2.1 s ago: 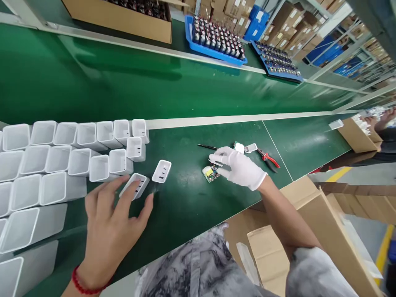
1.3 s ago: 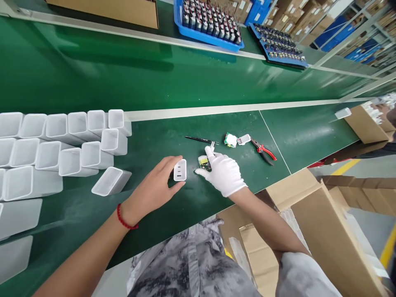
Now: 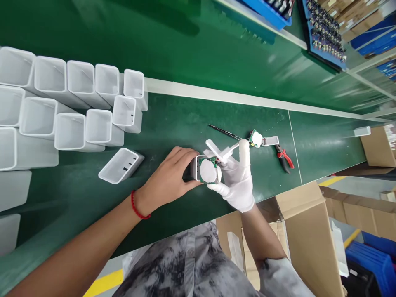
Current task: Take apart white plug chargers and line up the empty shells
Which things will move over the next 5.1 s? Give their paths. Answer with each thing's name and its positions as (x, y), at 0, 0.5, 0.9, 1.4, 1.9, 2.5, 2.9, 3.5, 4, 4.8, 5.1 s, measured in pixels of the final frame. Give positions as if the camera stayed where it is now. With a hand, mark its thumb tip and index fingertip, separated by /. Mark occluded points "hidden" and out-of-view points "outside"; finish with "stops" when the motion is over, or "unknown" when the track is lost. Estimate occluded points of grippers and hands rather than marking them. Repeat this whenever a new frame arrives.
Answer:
white charger shell: (196, 169) (198, 169) (198, 168) (198, 168) (198, 166) (194, 171) (200, 166) (200, 167) (206, 165) (208, 163) (233, 158)
circuit board with white plug: (209, 170) (207, 165) (204, 162) (204, 168) (202, 162) (199, 162) (209, 163) (199, 161) (206, 160) (208, 159) (248, 139)
left hand: (200, 178)/(201, 156) (198, 175)/(202, 157) (196, 175)/(202, 155) (196, 177)/(202, 156) (197, 173)/(203, 156) (195, 178)/(201, 156) (181, 169)/(191, 146) (199, 177)/(200, 146) (205, 174)/(199, 147) (198, 170)/(200, 143) (203, 175)/(200, 139)
right hand: (211, 186)/(246, 137) (206, 178)/(239, 138) (206, 178)/(231, 139) (202, 189)/(220, 141) (196, 171)/(215, 140) (198, 171)/(196, 156) (218, 167)/(221, 158) (208, 172)/(209, 157) (208, 158)/(204, 148) (199, 171)/(202, 141) (238, 147)/(219, 134)

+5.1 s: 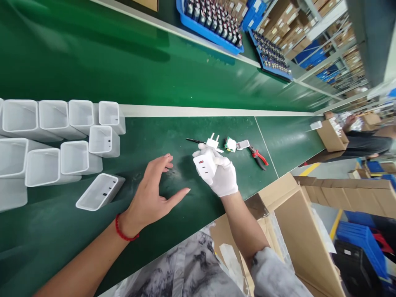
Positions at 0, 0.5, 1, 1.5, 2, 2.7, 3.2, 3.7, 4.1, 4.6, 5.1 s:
white charger shell: (205, 166) (185, 154) (162, 71) (204, 98) stops
white charger shell: (100, 191) (100, 191) (100, 191) (100, 191) (100, 191) (167, 177) (169, 177) (170, 182) (170, 183) (171, 183) (173, 182)
circuit board with white plug: (212, 148) (187, 135) (151, 49) (201, 88) stops
circuit board with white plug: (230, 145) (230, 145) (230, 145) (230, 145) (233, 146) (202, 174) (179, 176) (174, 179) (171, 179) (170, 179) (174, 179)
left hand: (185, 186)/(175, 154) (178, 181)/(177, 160) (174, 180)/(178, 167) (179, 181)/(184, 172) (138, 199)/(127, 175) (172, 189)/(166, 161) (176, 196)/(158, 183) (179, 193)/(174, 167) (179, 191)/(175, 170) stops
right hand: (211, 155)/(195, 146) (203, 145)/(188, 139) (168, 81)/(174, 65) (236, 111)/(235, 97) (233, 154)/(234, 140) (209, 184)/(208, 158) (192, 183)/(178, 160) (186, 187)/(170, 169) (183, 183)/(170, 173) (180, 183)/(170, 174) (181, 194)/(172, 181)

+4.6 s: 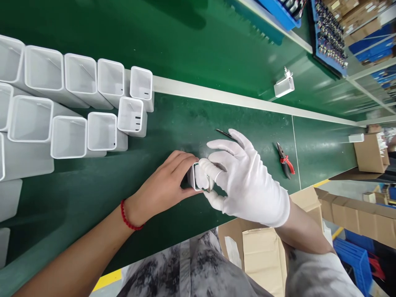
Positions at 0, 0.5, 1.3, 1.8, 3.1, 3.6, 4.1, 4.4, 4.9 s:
white charger shell: (195, 177) (198, 177) (197, 181) (197, 184) (205, 185) (199, 179) (230, 172) (222, 126) (220, 68)
white charger shell: (132, 116) (132, 116) (132, 116) (132, 116) (132, 116) (132, 116) (132, 116) (132, 121) (168, 155)
circuit board with white plug: (202, 177) (201, 174) (205, 184) (201, 182) (213, 183) (218, 182) (230, 151) (248, 102) (227, 48)
left hand: (202, 187)/(202, 165) (201, 188)/(202, 164) (194, 185)/(197, 162) (195, 191)/(200, 168) (194, 177)/(203, 159) (198, 177)/(195, 157) (161, 157)/(156, 135) (146, 150)/(148, 134) (176, 168)/(186, 155)
right hand: (211, 182)/(201, 170) (217, 199)/(211, 185) (197, 193)/(187, 166) (195, 194)/(185, 172) (212, 180)/(192, 172) (198, 187)/(198, 165) (237, 157)/(215, 144) (226, 126)/(225, 110) (219, 72)/(230, 55)

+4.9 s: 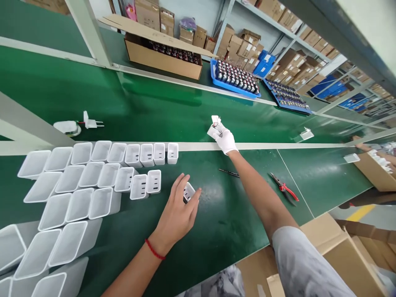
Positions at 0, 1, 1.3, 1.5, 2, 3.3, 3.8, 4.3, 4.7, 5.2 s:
white charger shell: (215, 132) (243, 134) stops
white charger shell: (188, 192) (185, 193) (186, 193) (187, 193) (195, 196) (202, 204) (201, 205) (200, 200) (198, 199) (201, 202)
circuit board with white plug: (217, 124) (246, 126) stops
circuit board with white plug: (68, 128) (68, 128) (68, 128) (68, 128) (68, 128) (216, 208) (211, 206) (205, 200) stops
left hand: (195, 201)/(201, 190) (195, 197)/(187, 176) (195, 200)/(186, 175) (195, 199)/(189, 179) (195, 203)/(193, 182) (208, 217)/(207, 192) (207, 215)/(207, 192) (208, 213)/(202, 190) (203, 214)/(202, 185) (205, 207)/(206, 190)
right hand: (214, 133)/(219, 123) (212, 186)/(207, 178) (212, 185)/(207, 178) (213, 184)/(207, 178) (159, 132)/(152, 118) (219, 212)/(216, 199) (218, 209)/(214, 199) (223, 220)/(224, 197) (200, 209)/(194, 190) (207, 208)/(197, 200)

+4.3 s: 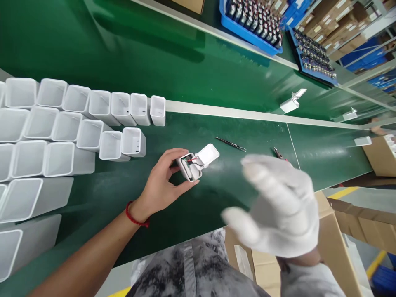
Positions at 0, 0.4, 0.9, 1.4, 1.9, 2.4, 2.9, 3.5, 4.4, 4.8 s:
white charger shell: (189, 167) (187, 167) (191, 169) (193, 173) (194, 171) (196, 173) (197, 171) (198, 166) (216, 154) (203, 163)
circuit board with white plug: (192, 167) (191, 166) (195, 163) (194, 170) (198, 166) (199, 168) (200, 164) (214, 150) (208, 128) (208, 149)
left hand: (196, 181)/(190, 156) (191, 182)/(191, 151) (192, 175)/(197, 158) (193, 175)/(197, 160) (191, 177)/(198, 160) (190, 179)/(198, 161) (192, 170)/(193, 159) (191, 172)/(190, 151) (187, 165)/(190, 162) (196, 180)/(197, 155)
right hand: (210, 190)/(214, 162) (185, 176)/(182, 156) (194, 176)/(186, 167) (195, 176)/(186, 159) (195, 175)/(185, 158) (194, 178)/(186, 161) (208, 165)/(189, 156) (207, 169)/(203, 156) (222, 144)/(207, 139) (207, 169)/(207, 155)

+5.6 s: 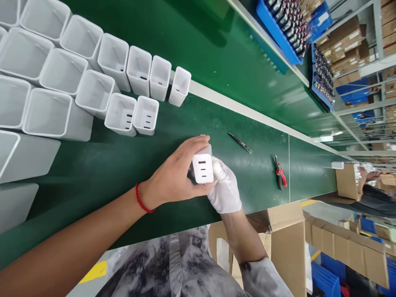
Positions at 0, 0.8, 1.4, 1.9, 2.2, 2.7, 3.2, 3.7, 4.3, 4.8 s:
white charger shell: (202, 167) (195, 165) (195, 170) (194, 171) (196, 172) (196, 173) (194, 172) (196, 170) (198, 172) (197, 168)
circuit board with white plug: (206, 149) (207, 165) hidden hidden hidden hidden hidden hidden hidden (210, 154)
black tweezers: (240, 143) (240, 143) (265, 162) (264, 174) (250, 184) (251, 183) (249, 181) (258, 189) (261, 191) (247, 156)
left hand: (213, 179)/(214, 147) (206, 174)/(206, 148) (197, 181)/(212, 157) (198, 181)/(212, 156) (199, 182)/(216, 156) (199, 183)/(216, 157) (196, 183)/(215, 157) (198, 180)/(217, 154) (200, 181)/(218, 158) (210, 178)/(217, 154)
right hand: (214, 161)/(207, 158) (217, 158)/(214, 159) (251, 152)/(253, 149) (245, 179)/(254, 172) (220, 184)/(239, 174) (220, 182)/(233, 177) (220, 183)/(233, 179) (220, 189)/(230, 181) (216, 190)/(224, 185) (246, 160)/(248, 155)

